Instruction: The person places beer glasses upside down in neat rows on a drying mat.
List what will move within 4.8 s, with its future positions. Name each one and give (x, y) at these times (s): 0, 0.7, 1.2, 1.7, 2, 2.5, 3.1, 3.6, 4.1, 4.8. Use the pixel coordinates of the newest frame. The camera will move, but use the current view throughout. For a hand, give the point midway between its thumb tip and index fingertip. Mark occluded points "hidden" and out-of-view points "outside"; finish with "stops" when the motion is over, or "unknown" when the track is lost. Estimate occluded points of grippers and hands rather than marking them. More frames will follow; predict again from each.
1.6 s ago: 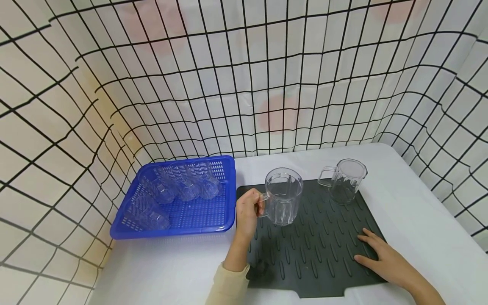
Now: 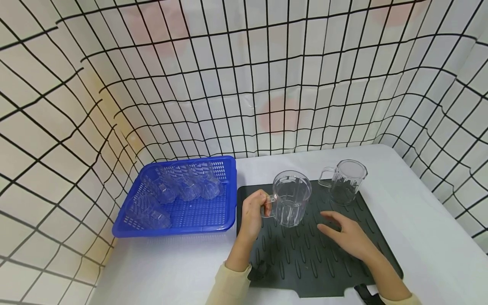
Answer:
clear glass beer mug: (291, 199) (291, 201) (292, 201) (294, 200) (297, 202) (303, 209) (311, 219) (312, 224) stops
left hand: (269, 201) (271, 202) (271, 204) (272, 206) (275, 209) (282, 218) (292, 232) (292, 236) (291, 238) (285, 223)
right hand: (322, 218) (308, 215) (308, 214) (305, 213) (305, 211) (313, 195) (311, 195) (308, 201) stops

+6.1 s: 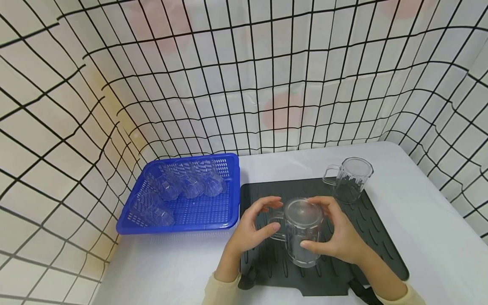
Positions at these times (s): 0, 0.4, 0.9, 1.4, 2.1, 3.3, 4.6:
clear glass beer mug: (303, 231) (302, 229) (301, 226) (302, 226) (307, 217) (313, 194) (309, 182)
left hand: (282, 210) (284, 213) (285, 216) (284, 215) (291, 204) (300, 181) (298, 172)
right hand: (309, 221) (308, 224) (307, 225) (308, 223) (314, 208) (318, 189) (315, 178)

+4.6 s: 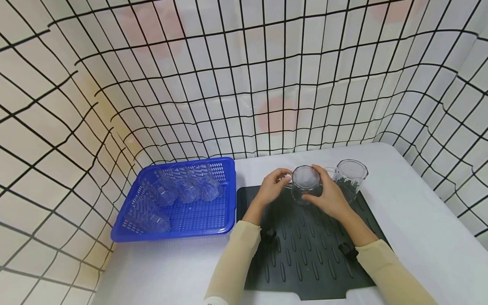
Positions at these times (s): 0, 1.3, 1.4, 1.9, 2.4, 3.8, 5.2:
left hand: (294, 175) (286, 168) (285, 169) (277, 178) (273, 186) (267, 205) (159, 215)
right hand: (311, 180) (316, 190) (317, 191) (322, 196) (327, 206) (349, 237) (352, 245)

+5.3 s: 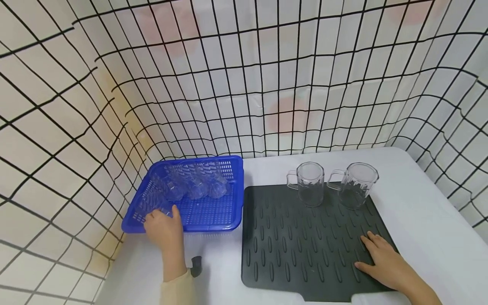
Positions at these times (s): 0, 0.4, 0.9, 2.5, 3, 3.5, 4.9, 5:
clear glass beer mug: (156, 208) (156, 207) (158, 205) (154, 197) (161, 192) (178, 181) (230, 181) (233, 183)
left hand: (169, 210) (167, 214) (168, 215) (150, 204) (155, 198) (172, 189) (219, 189) (222, 189)

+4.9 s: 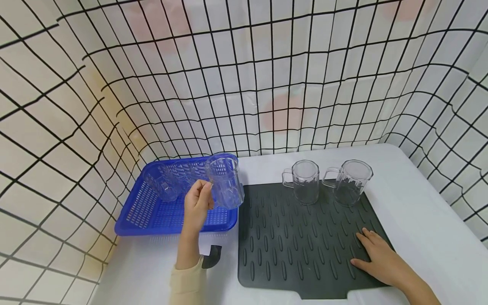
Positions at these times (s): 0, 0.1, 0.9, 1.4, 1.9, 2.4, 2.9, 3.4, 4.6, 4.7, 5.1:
clear glass beer mug: (224, 181) (228, 183) (255, 195) (263, 198) (269, 200) (273, 203) (278, 206) (283, 208) (291, 214) (292, 214) (296, 214)
left hand: (214, 189) (217, 189) (241, 201) (249, 203) (255, 206) (259, 209) (264, 213) (268, 215) (277, 223) (277, 222) (281, 222)

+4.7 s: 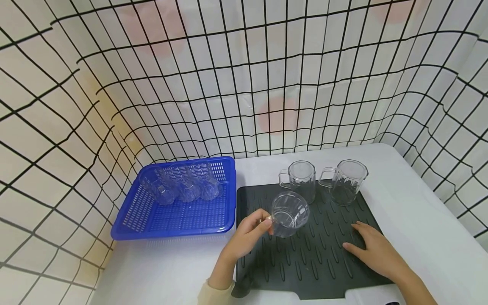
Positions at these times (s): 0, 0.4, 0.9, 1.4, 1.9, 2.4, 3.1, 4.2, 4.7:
clear glass beer mug: (289, 214) (293, 215) (295, 217) (299, 220) (298, 226) (303, 232) (303, 235) (302, 232) (299, 236)
left hand: (274, 223) (278, 223) (279, 226) (281, 230) (281, 234) (285, 242) (284, 242) (275, 207) (275, 207)
right hand: (349, 233) (329, 218) (306, 228) (303, 226) (307, 216) (307, 212) (307, 213) (310, 208) (307, 212)

